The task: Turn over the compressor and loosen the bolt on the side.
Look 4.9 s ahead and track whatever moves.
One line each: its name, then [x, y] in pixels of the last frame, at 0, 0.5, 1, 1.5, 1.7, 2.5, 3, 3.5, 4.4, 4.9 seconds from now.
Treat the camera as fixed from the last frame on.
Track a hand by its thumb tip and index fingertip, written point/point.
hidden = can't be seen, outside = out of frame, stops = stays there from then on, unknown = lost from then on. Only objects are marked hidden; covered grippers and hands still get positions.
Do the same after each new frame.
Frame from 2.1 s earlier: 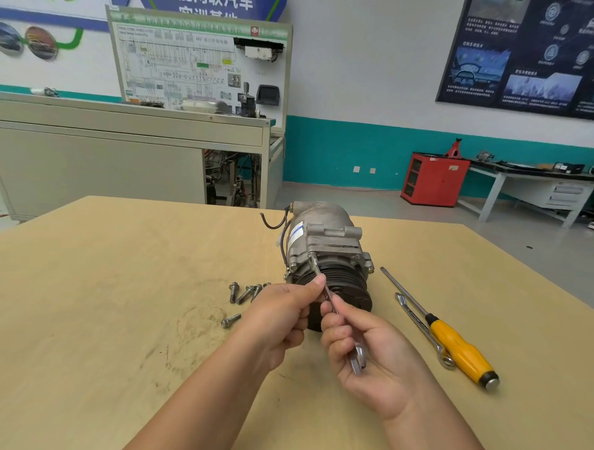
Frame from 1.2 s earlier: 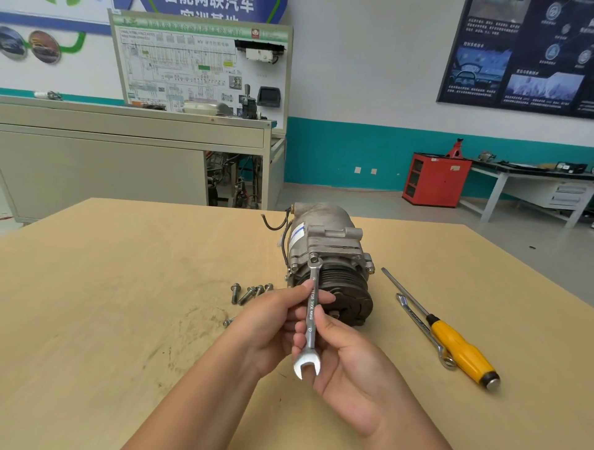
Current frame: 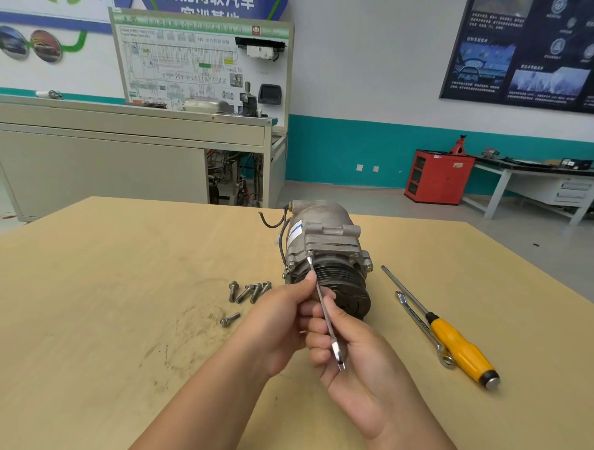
silver open-end wrench: [325, 311] [301, 313] [314, 314] [336, 312] [322, 314] [322, 321] [312, 320] [308, 319] [303, 318] [326, 318]
left hand: [318, 273]/[332, 301] [309, 280]/[319, 300] [317, 284]/[326, 307] [326, 278]/[347, 297] [323, 276]/[344, 301] [323, 279]/[342, 311] [318, 277]/[332, 312] [317, 275]/[325, 311] [309, 275]/[310, 308] [319, 281]/[316, 307]
right hand: [318, 293]/[304, 308] [296, 298]/[279, 314] [303, 315]/[304, 326] [330, 294]/[325, 312] [305, 300]/[308, 319] [316, 308]/[302, 328] [305, 305]/[295, 325] [300, 301]/[287, 313] [296, 308]/[286, 331] [314, 304]/[308, 323]

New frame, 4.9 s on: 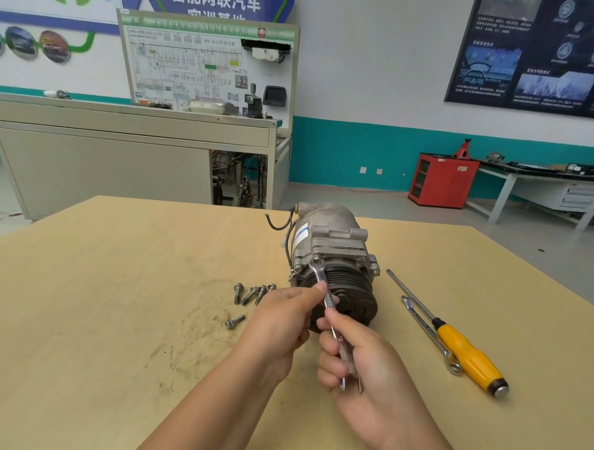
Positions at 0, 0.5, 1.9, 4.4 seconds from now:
right hand: [322, 308]/[316, 327] [338, 295]/[328, 310] [317, 309]/[319, 327] [306, 301]/[306, 316]

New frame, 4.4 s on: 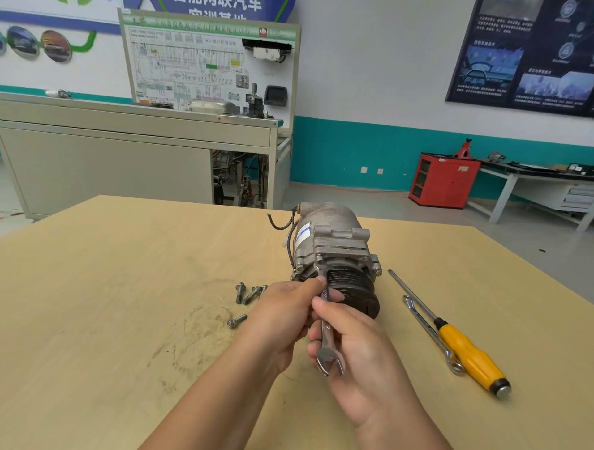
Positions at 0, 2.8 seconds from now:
silver open-end wrench: [327, 320] [342, 324]
right hand: [308, 301]/[308, 315] [325, 310]/[320, 320]

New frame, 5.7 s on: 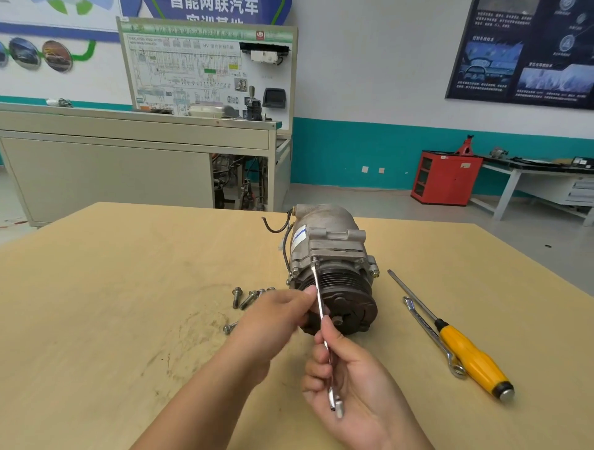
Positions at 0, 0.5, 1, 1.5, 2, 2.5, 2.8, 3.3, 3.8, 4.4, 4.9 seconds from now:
silver open-end wrench: [324, 329] [337, 342] [352, 349] [359, 353] [363, 355] [364, 358] [365, 358] [346, 362] [347, 358] [420, 320] [410, 334]
small steel bolt: [314, 264] [317, 262] [315, 261] [316, 261] [314, 261] [313, 264] [286, 291] [216, 315] [223, 327] [229, 328] [229, 328]
right hand: [316, 319]/[311, 339] [320, 337]/[335, 361] [334, 344]/[345, 370] [341, 347]/[348, 374] [345, 350]/[353, 379] [348, 354]/[355, 384] [347, 352]/[354, 380] [334, 362]/[347, 386] [337, 360]/[347, 383] [409, 311]/[401, 326] [402, 322]/[397, 337]

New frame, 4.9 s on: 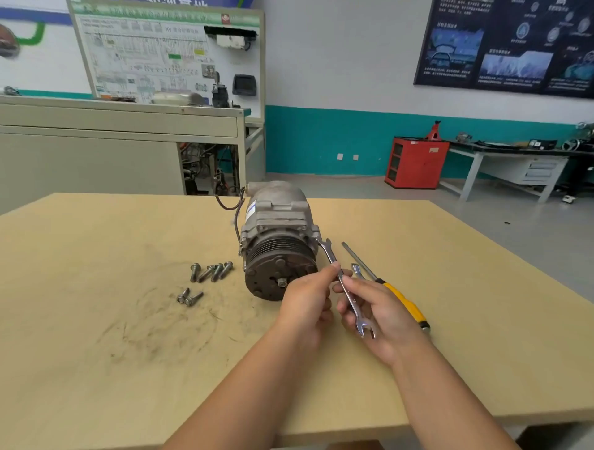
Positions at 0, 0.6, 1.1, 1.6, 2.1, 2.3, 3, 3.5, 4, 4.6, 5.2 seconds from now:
silver open-end wrench: [345, 288] [344, 288] [344, 289] [347, 288] [346, 288] [345, 288] [343, 282] [327, 288] [331, 292] [356, 282] [350, 284]
left hand: [340, 264]/[349, 276] [334, 268]/[346, 283] [334, 269]/[350, 279] [335, 264]/[347, 286] [335, 262]/[348, 281] [334, 262]/[351, 285] [331, 260]/[347, 272] [327, 261]/[342, 275] [327, 265]/[342, 279] [347, 262]/[355, 278] [345, 261]/[345, 295]
right hand: [338, 277]/[331, 289] [337, 279]/[328, 290] [337, 279]/[330, 292] [341, 276]/[328, 289] [337, 275]/[324, 289] [334, 282]/[331, 306] [341, 274]/[335, 288] [318, 284]/[315, 299] [330, 293]/[323, 310] [353, 282]/[351, 295] [350, 284]/[349, 298]

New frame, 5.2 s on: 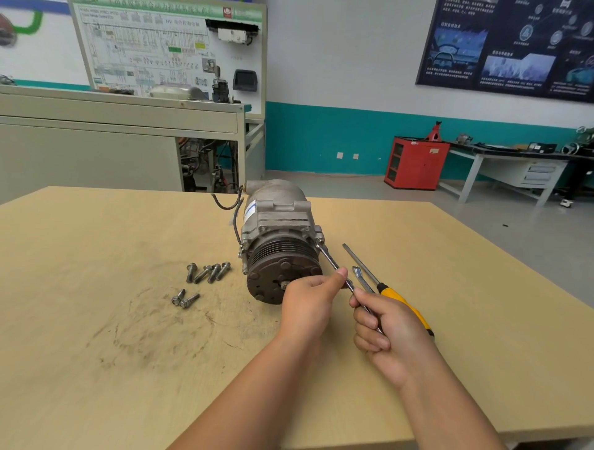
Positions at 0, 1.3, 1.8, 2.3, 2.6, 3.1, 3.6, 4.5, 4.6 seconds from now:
left hand: [347, 266]/[347, 302] [343, 268]/[349, 292] [341, 266]/[342, 285] [341, 269]/[325, 296] [342, 268]/[325, 293] [342, 267]/[326, 294] [339, 270]/[349, 282] [345, 264]/[355, 284] [340, 264]/[355, 283]
right hand: [352, 289]/[351, 305] [351, 290]/[346, 305] [348, 288]/[346, 306] [351, 293]/[338, 305] [352, 288]/[338, 300] [352, 288]/[338, 301] [348, 289]/[336, 298] [337, 284]/[339, 297] [334, 284]/[335, 298]

